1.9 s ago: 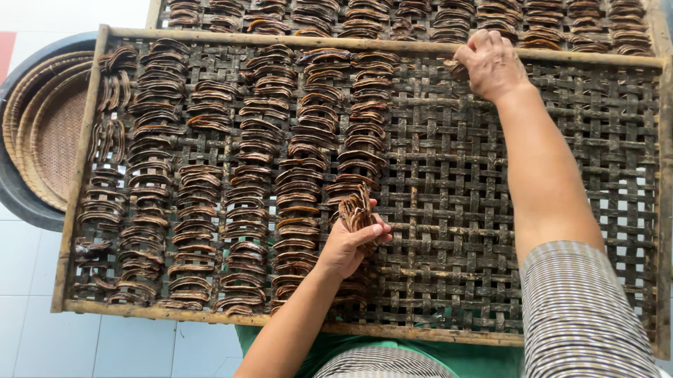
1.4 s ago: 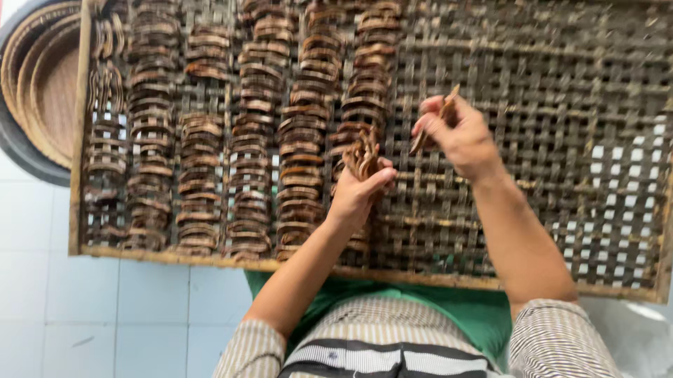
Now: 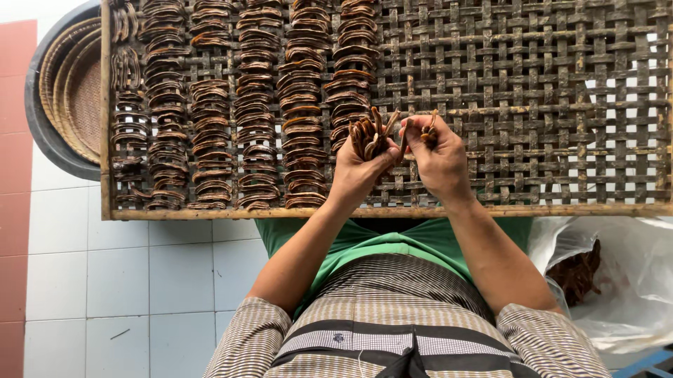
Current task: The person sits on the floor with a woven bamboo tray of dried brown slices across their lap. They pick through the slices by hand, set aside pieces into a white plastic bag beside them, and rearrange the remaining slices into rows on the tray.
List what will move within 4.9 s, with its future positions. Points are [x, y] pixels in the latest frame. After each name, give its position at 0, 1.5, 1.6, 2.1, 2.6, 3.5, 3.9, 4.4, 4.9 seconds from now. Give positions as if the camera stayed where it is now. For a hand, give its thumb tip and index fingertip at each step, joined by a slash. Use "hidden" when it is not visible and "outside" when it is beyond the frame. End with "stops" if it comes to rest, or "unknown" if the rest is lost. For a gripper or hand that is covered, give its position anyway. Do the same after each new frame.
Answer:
bunch of dried brown slices: [369, 136] [282, 200] [338, 174] [607, 250] [582, 268] hidden hidden hidden hidden
small bunch of dried brown slices: [427, 132] [381, 181] [361, 187] hidden hidden hidden hidden hidden hidden
white plastic bag of slices: [602, 281] [602, 281] [602, 281] [602, 281] [602, 281] [647, 288] [615, 285] [615, 285] [552, 261]
left hand: [392, 151]/[385, 135] [289, 198]/[293, 194] [332, 168]/[346, 165] [542, 225]/[557, 246] [526, 328]/[573, 306] [524, 301]/[530, 298] [529, 297]/[532, 296] [523, 304]/[526, 302] [384, 184]/[399, 171]
right hand: [410, 131]/[404, 127] [380, 156]/[370, 156] [373, 167]/[362, 160] [591, 277]/[593, 245] [582, 266]/[583, 261] [557, 264]/[563, 257] [588, 279]/[602, 276] [554, 277]/[563, 260] [520, 208]/[522, 199]

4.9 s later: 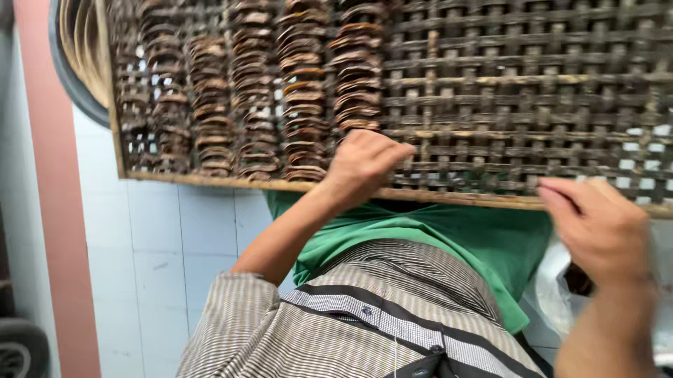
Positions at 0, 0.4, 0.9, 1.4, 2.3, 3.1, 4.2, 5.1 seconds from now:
small bunch of dried brown slices: hidden hidden hidden hidden [344, 163] [343, 111] [307, 141] [318, 91]
bunch of dried brown slices: hidden hidden hidden hidden hidden hidden [350, 96] [351, 63]
left hand: [391, 163]/[408, 151] [324, 169]/[322, 159] [348, 159]/[342, 155] [339, 164]/[334, 152] [345, 169]/[344, 159] [345, 118]/[357, 105] [314, 133]/[309, 127] [316, 94]/[317, 82]
right hand: [551, 201]/[555, 190] [356, 173]/[348, 159] [389, 158]/[372, 138] [358, 143]/[349, 136] [364, 162]/[358, 154] [370, 135]/[355, 119] [368, 90]/[359, 86] [367, 54]/[358, 45]

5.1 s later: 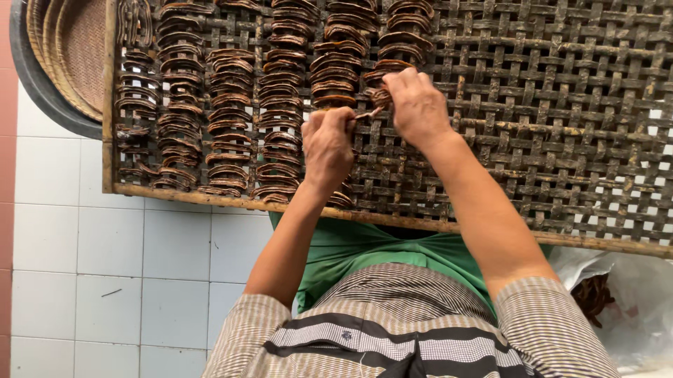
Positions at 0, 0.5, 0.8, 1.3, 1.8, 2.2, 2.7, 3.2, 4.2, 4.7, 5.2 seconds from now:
small bunch of dried brown slices: [351, 120] [329, 132] [318, 140] [319, 169] [344, 133] [338, 151] [337, 161] [341, 172] [354, 178] [353, 176] [358, 172]
bunch of dried brown slices: [381, 97] [363, 119] [363, 134] [382, 69] [369, 135] [386, 69] [398, 52] [410, 30] [401, 19] [408, 4] [404, 8]
left hand: [348, 123]/[352, 111] [331, 124]/[341, 127] [321, 130]/[332, 142] [326, 158]/[336, 143] [354, 131]/[361, 118] [344, 140]/[351, 142] [342, 160]/[348, 150] [347, 160]/[350, 161] [361, 154]/[364, 161] [361, 156]/[363, 160] [362, 149]/[366, 153]
right hand: [397, 91]/[389, 82] [366, 133]/[362, 109] [375, 136]/[359, 130] [401, 66]/[391, 56] [367, 141]/[367, 124] [395, 77]/[403, 67] [418, 60]/[412, 48] [420, 37]/[416, 35] [416, 14]/[407, 3] outside [416, 5]/outside

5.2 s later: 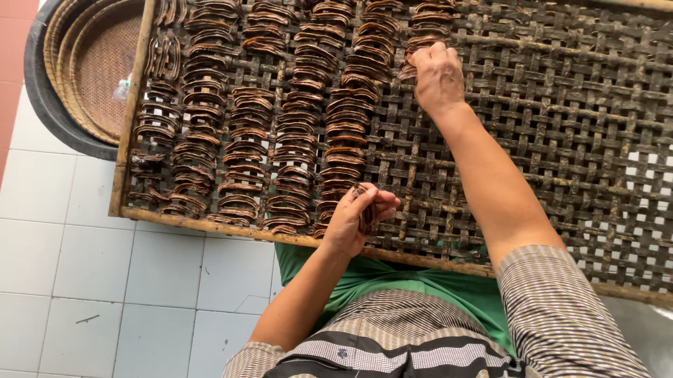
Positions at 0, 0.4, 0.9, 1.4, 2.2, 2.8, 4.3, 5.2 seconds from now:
small bunch of dried brown slices: [366, 210] [382, 154] [390, 170] [409, 189] [404, 201] hidden hidden hidden
bunch of dried brown slices: [412, 65] [438, 108] [481, 142] [449, 185] [431, 196] [439, 189] [561, 326] hidden
left hand: [370, 189]/[374, 193] [404, 151]/[394, 150] [404, 168]/[396, 163] [425, 194]/[428, 193] [416, 209]/[417, 200] [407, 166]/[431, 160] [407, 208]/[410, 194] [170, 211]/[186, 188]
right hand: [423, 64]/[416, 58] [424, 97]/[432, 84] [466, 142]/[473, 138] [446, 182]/[433, 162] [424, 196]/[421, 187] [433, 203]/[434, 172] [535, 323]/[545, 310] [608, 278]/[584, 260]

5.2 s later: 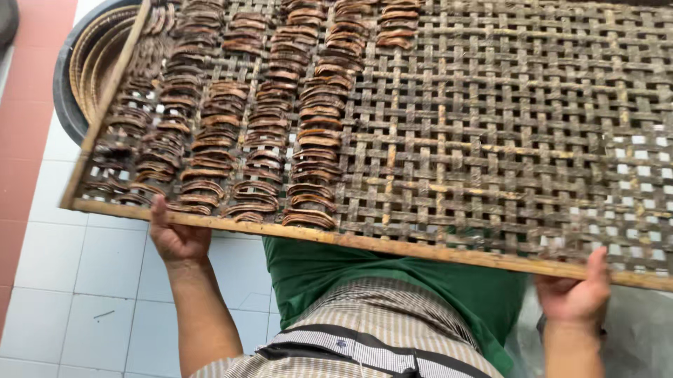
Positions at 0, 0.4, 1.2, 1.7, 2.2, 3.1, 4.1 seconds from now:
woven bamboo drying tray: [394, 110] [438, 92] [459, 104] stops
bunch of dried brown slices: hidden hidden hidden hidden hidden [206, 39] [210, 153]
left hand: [158, 197]/[175, 177] [207, 227]/[219, 212] [209, 49]/[213, 46] unknown
right hand: [596, 261]/[571, 243] [637, 239]/[625, 220] [441, 200]/[449, 188] [443, 191]/[450, 181] [447, 197]/[452, 188] [443, 198]/[450, 188] [217, 56]/[222, 56]

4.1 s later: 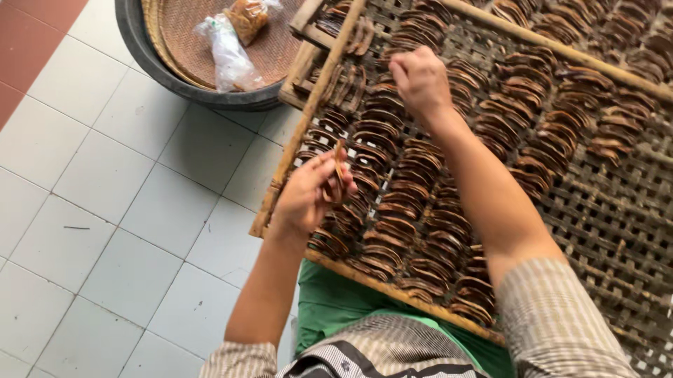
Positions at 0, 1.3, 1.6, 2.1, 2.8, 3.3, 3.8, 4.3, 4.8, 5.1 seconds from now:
bunch of dried brown slices: [338, 173] [297, 145] [308, 97] [326, 127] [328, 92] [364, 74] [329, 76] [349, 76] [329, 77] [440, 238]
left hand: [332, 159]/[343, 154] [309, 139]/[305, 140] [311, 68]/[309, 74] [310, 100]/[319, 102] [329, 87]/[334, 75] [362, 75]/[363, 64] [340, 61]/[344, 68] [355, 74]/[349, 69] [348, 78]/[342, 80] [443, 237]/[443, 233]
right hand: [392, 63]/[394, 64] [372, 73]/[375, 57] [358, 78]/[361, 70] [355, 156]/[357, 154] [379, 348]/[372, 317] [441, 326]/[444, 300] [458, 318]/[462, 295] [458, 316]/[463, 293] [476, 295]/[468, 279] [445, 258]/[447, 236]

